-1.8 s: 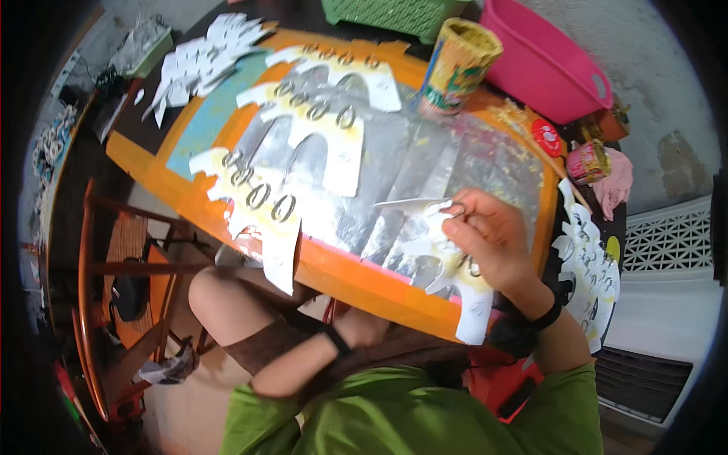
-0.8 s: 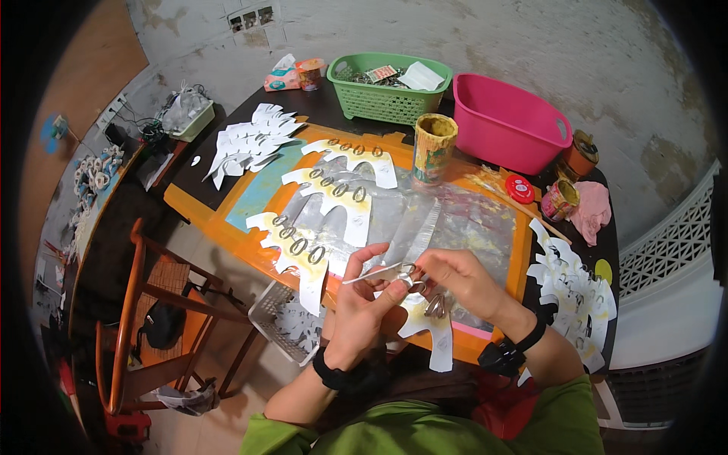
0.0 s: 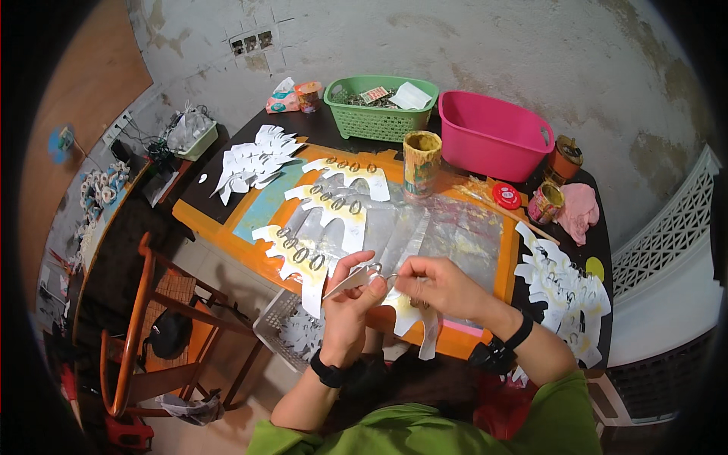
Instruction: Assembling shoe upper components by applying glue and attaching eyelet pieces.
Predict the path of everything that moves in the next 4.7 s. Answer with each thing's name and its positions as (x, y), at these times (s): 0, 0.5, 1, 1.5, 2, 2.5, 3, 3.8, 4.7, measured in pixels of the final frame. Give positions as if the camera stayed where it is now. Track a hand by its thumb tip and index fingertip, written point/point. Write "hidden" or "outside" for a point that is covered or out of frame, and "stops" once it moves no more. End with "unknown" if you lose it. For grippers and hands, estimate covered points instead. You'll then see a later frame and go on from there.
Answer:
white shoe upper piece with metal rings: (400, 296) (402, 294) (404, 303) (396, 293) (378, 281) (387, 279) (388, 278) (392, 286) (402, 285)
left hand: (382, 281)/(368, 253) (385, 272)/(372, 244) (413, 297)/(392, 248) (395, 277)/(372, 237) (366, 250)/(356, 230) (319, 261)/(292, 236) (380, 285)/(371, 265) (379, 285)/(376, 275) (393, 277)/(328, 231)
right hand: (395, 280)/(399, 292) (403, 289)/(407, 282) (394, 273)/(403, 275) (393, 261)/(399, 276) (386, 279)/(382, 279) (394, 277)/(390, 275) (393, 281)/(394, 273) (395, 288)/(396, 279) (402, 279)/(406, 275)

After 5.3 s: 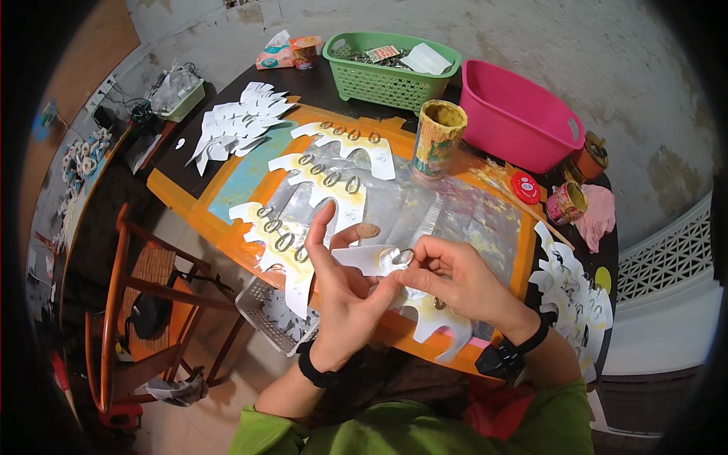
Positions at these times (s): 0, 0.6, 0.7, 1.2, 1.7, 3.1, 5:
white shoe upper piece with metal rings: (412, 293) (422, 290) (422, 292) (411, 292) (413, 293) (378, 274) (411, 294)
left hand: (397, 276)/(325, 206) (423, 280)/(370, 213) (418, 278)/(372, 213) (405, 275)/(383, 226) (417, 283)/(395, 233) (402, 285)/(337, 227) (399, 304)/(404, 249)
right hand: (400, 276)/(412, 280) (413, 264)/(420, 273) (414, 261)/(420, 275) (407, 258)/(409, 275) (405, 255)/(412, 274) (404, 265)/(392, 256) (419, 293)/(421, 288)

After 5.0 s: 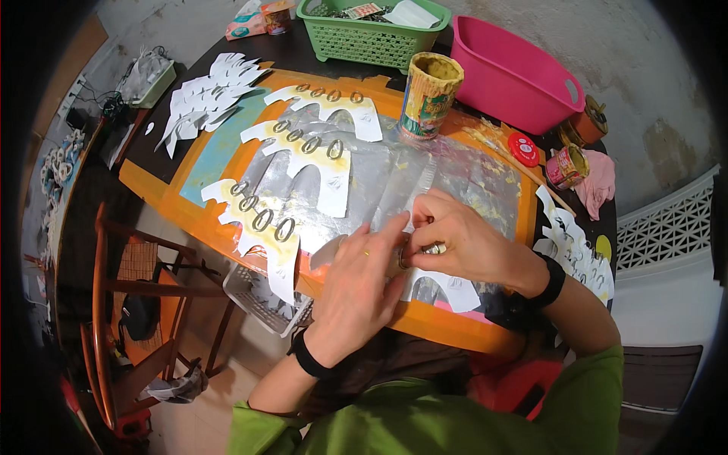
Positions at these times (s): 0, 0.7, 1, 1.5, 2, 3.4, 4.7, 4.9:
white shoe upper piece with metal rings: (407, 264) (405, 271) (407, 269) (406, 273) (409, 274) (393, 271) stops
left hand: (394, 276)/(397, 214) (394, 270)/(405, 236) (398, 273)/(400, 260) (399, 269)/(399, 259) (391, 281)/(398, 268) (391, 282)/(382, 270) (383, 279)/(377, 270) (380, 279)/(375, 271)
right hand: (416, 262)/(418, 256) (431, 270)/(435, 268) (431, 272)/(427, 265) (425, 277)/(417, 268) (442, 290)/(430, 286) (429, 295)/(429, 283) (431, 291)/(413, 276) (431, 294)/(413, 277)

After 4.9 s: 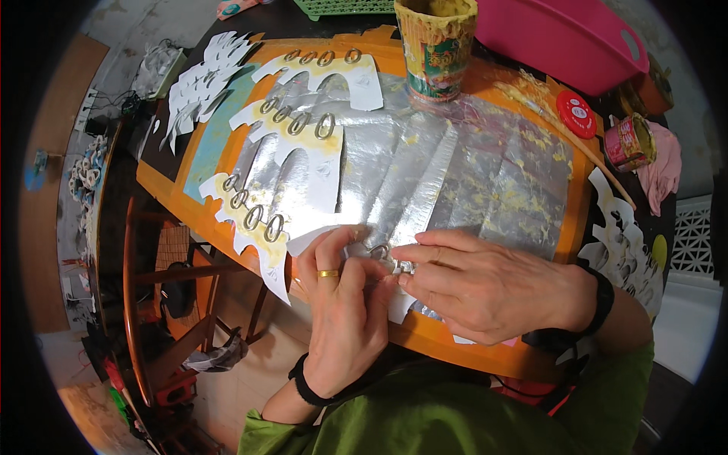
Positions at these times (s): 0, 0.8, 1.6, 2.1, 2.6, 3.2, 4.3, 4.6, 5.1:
white shoe upper piece with metal rings: (398, 284) (386, 275) (391, 279) (388, 281) (398, 282) (410, 278) (396, 276) (398, 278) (372, 290)
left hand: (386, 284)/(379, 277) (395, 283)/(378, 271) (395, 335)/(393, 301) (391, 335)/(387, 307) (393, 340)/(386, 295) (402, 340)/(401, 288) (374, 302)/(353, 255) (341, 246)/(333, 212) (270, 238)/(280, 187)
right hand: (443, 310)/(422, 289) (437, 311)/(429, 291) (451, 309)/(448, 298) (443, 318)/(445, 304) (447, 312)/(447, 298) (459, 305)/(439, 286) (444, 279)/(436, 252) (444, 278)/(439, 256) (432, 305)/(437, 288)

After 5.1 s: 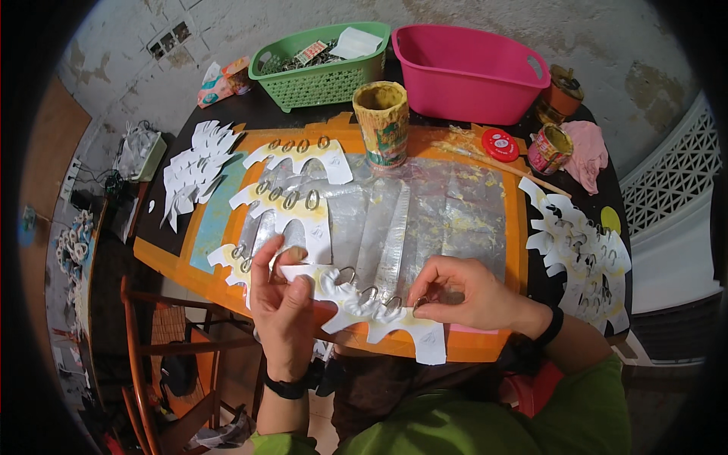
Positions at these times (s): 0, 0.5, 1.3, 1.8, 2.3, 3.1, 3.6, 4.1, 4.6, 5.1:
white shoe upper piece with metal rings: (371, 309) (388, 295) (378, 298) (374, 300) (390, 296) (409, 296) (409, 296) (407, 298) (409, 298) (396, 294)
left hand: (289, 279)/(289, 245) (404, 326)/(362, 266) (415, 313)/(336, 260) (405, 310)/(327, 269) (381, 319)/(307, 282) (419, 312)/(422, 293) (419, 312)/(417, 306) (421, 311)/(416, 304) (421, 312)/(416, 305) (408, 322)/(408, 313)
right hand: (419, 315)/(419, 300) (431, 295)/(436, 285) (421, 304)/(421, 288) (418, 306)/(408, 295) (429, 298)/(425, 293) (440, 310)/(441, 304) (443, 314)/(441, 307) (449, 321)/(441, 316) (456, 321)/(445, 314) (448, 328)/(432, 308)

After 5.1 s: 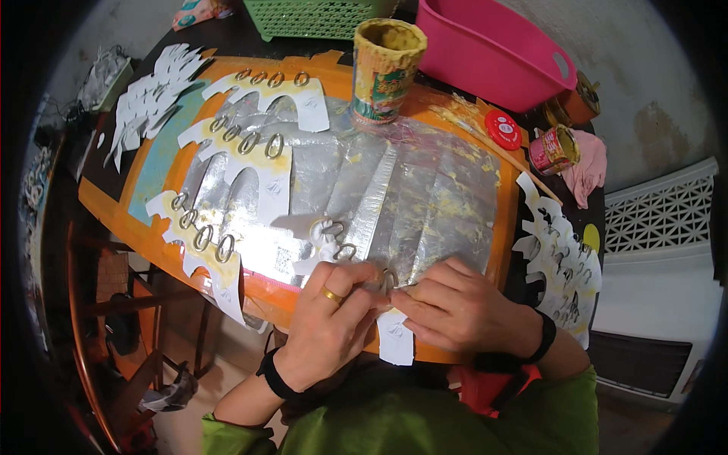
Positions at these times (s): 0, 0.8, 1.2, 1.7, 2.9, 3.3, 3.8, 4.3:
white shoe upper piece with metal rings: (362, 275) (367, 286) (362, 293) (361, 289) (357, 281) (352, 283) (346, 284) (354, 278)
left hand: (372, 309)/(376, 301) (359, 312)/(372, 302) (364, 317)/(359, 294) (370, 298)/(361, 291) (357, 302)/(375, 284) (366, 337)/(369, 305) (361, 329)/(363, 317) (362, 324)/(371, 315)
right hand: (415, 320)/(403, 298) (413, 329)/(407, 311) (406, 336)/(402, 306) (409, 322)/(395, 304) (420, 327)/(418, 310) (420, 328)/(423, 318) (418, 325)/(426, 318) (432, 310)/(427, 303)

